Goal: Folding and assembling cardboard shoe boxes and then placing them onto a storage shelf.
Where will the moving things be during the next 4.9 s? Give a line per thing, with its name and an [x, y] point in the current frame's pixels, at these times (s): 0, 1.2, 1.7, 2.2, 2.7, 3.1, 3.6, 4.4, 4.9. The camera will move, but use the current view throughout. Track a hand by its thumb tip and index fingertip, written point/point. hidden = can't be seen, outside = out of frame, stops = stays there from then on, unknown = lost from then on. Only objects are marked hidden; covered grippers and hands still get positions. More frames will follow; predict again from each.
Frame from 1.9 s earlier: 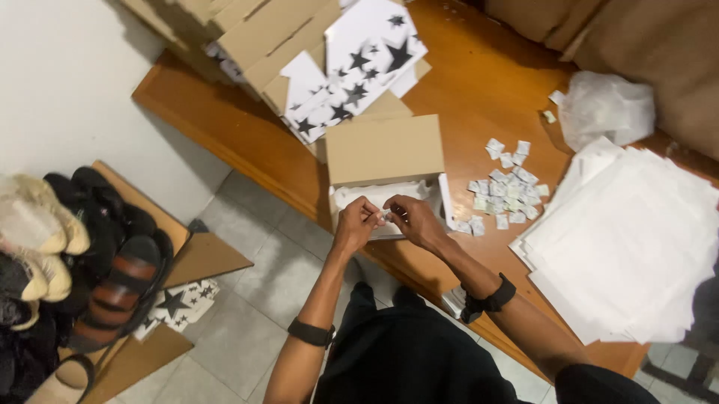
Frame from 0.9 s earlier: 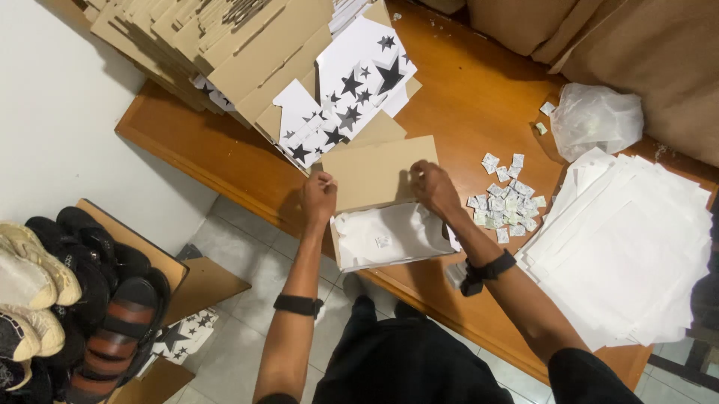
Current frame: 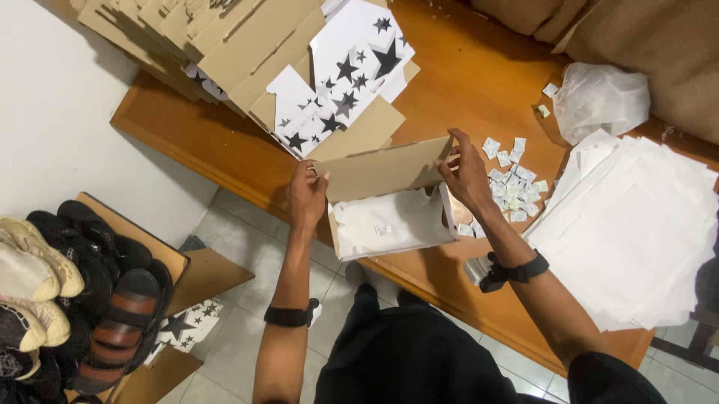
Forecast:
star-patterned shoe box: [390, 205] [390, 224] stops
left hand: [327, 174]/[315, 162] [342, 260]/[339, 233] [347, 260]/[338, 240] [352, 271]/[343, 243] [387, 253]/[388, 237] [385, 257]/[386, 243] [387, 257]/[387, 246] [387, 258]/[387, 250] [391, 263]/[395, 257]
right hand: [438, 163]/[452, 129] [445, 237]/[454, 208] [442, 251]/[456, 214] [426, 260]/[445, 219] [416, 260]/[430, 226] [428, 260]/[411, 244] [426, 259]/[412, 245] [425, 261]/[411, 248] [421, 265]/[407, 252]

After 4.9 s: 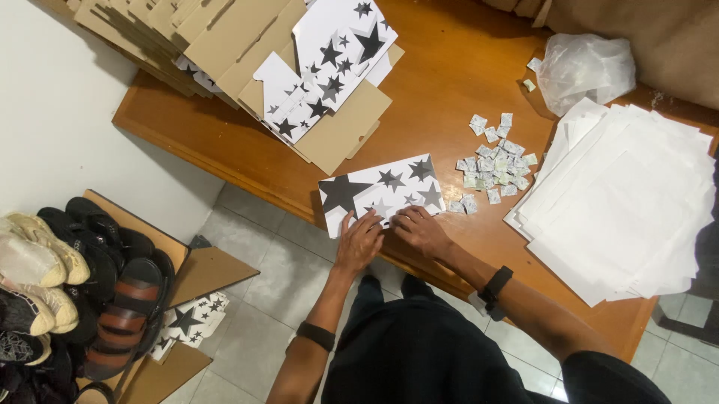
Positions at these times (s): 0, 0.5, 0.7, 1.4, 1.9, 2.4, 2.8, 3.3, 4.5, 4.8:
star-patterned shoe box: [380, 194] [381, 198] [381, 197] [382, 193] [385, 201] [413, 181] [418, 173] [419, 169] [157, 204] [12, 308]
left hand: [379, 235]/[382, 229] [381, 232]/[381, 226] [381, 233]/[381, 226] [361, 226]/[376, 213] [402, 252]/[373, 231] [403, 234]/[382, 199] [406, 232]/[377, 196] [399, 218]/[383, 190] [181, 292]/[99, 265] [87, 385]/outside
right hand: [408, 236]/[394, 224] [414, 242]/[394, 227] [414, 239]/[394, 225] [422, 203]/[435, 172] [425, 222]/[437, 198] [431, 226]/[453, 216] [437, 220]/[456, 200] [436, 227]/[461, 183] [252, 252]/[248, 182] [152, 322]/[97, 260]

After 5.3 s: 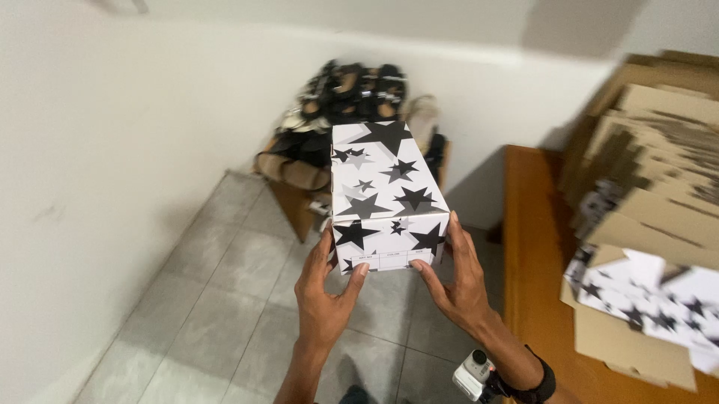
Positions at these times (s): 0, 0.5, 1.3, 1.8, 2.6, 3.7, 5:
star-patterned shoe box: [386, 198] [261, 187] [120, 141] [60, 85] outside outside outside
left hand: [364, 267]/[328, 223] [205, 257]/[154, 226] [11, 185]/outside outside outside outside outside
right hand: [417, 265]/[450, 218] [262, 243]/[276, 187] [80, 168]/[74, 111] [0, 92]/outside outside outside outside

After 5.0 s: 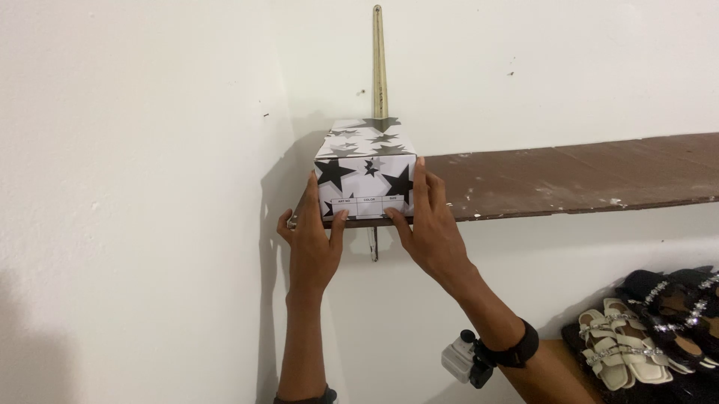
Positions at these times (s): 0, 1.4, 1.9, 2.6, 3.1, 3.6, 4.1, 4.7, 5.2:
star-patterned shoe box: [365, 166] [366, 160] [371, 184] [371, 184] hidden hidden hidden hidden hidden
left hand: [344, 211]/[311, 176] [353, 225]/[337, 191] [383, 284]/[356, 243] outside outside outside outside outside outside
right hand: [387, 211]/[422, 159] [371, 243]/[395, 199] [402, 292]/[427, 238] outside outside unknown

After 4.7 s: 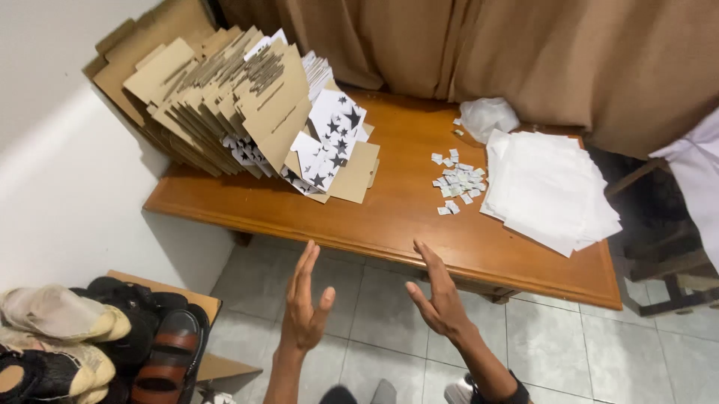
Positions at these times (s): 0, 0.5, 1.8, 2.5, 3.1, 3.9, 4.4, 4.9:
star-patterned shoe box: [329, 144] [329, 144] [345, 108] [349, 110] [386, 116] [409, 145] [415, 139] [417, 144]
left hand: [330, 290]/[315, 250] [319, 171]/[305, 149] [335, 112]/[324, 100] [327, 107]/[313, 98] [402, 122]/[403, 113] [379, 138]/[375, 136] [389, 123]/[383, 126] [391, 131]/[390, 121]
right hand: [408, 284]/[420, 242] [376, 175]/[381, 146] [353, 121]/[362, 113] [366, 125]/[371, 117] [407, 112]/[415, 117] [456, 140]/[454, 130] [465, 137]/[464, 127] [458, 133]/[457, 124]

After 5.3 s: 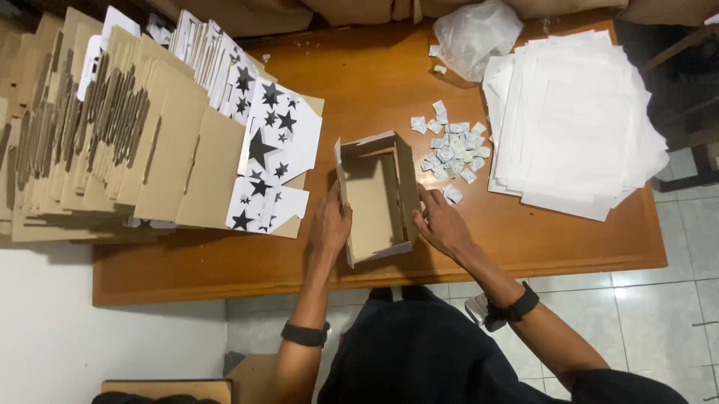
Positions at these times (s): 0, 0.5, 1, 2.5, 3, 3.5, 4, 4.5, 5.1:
left hand: [347, 205]/[337, 181] [352, 227]/[335, 195] [362, 225]/[341, 194] [386, 209]/[375, 180] [386, 216]/[370, 186] [381, 219]/[365, 190] [384, 220]/[377, 200] [382, 219]/[377, 206] [379, 217]/[376, 207]
right hand: [415, 214]/[418, 183] [411, 219]/[411, 181] [381, 221]/[382, 186] [416, 242]/[404, 199] [416, 244]/[400, 204] [402, 260]/[395, 229] [409, 239]/[389, 223] [401, 230]/[387, 220] [403, 227]/[385, 221]

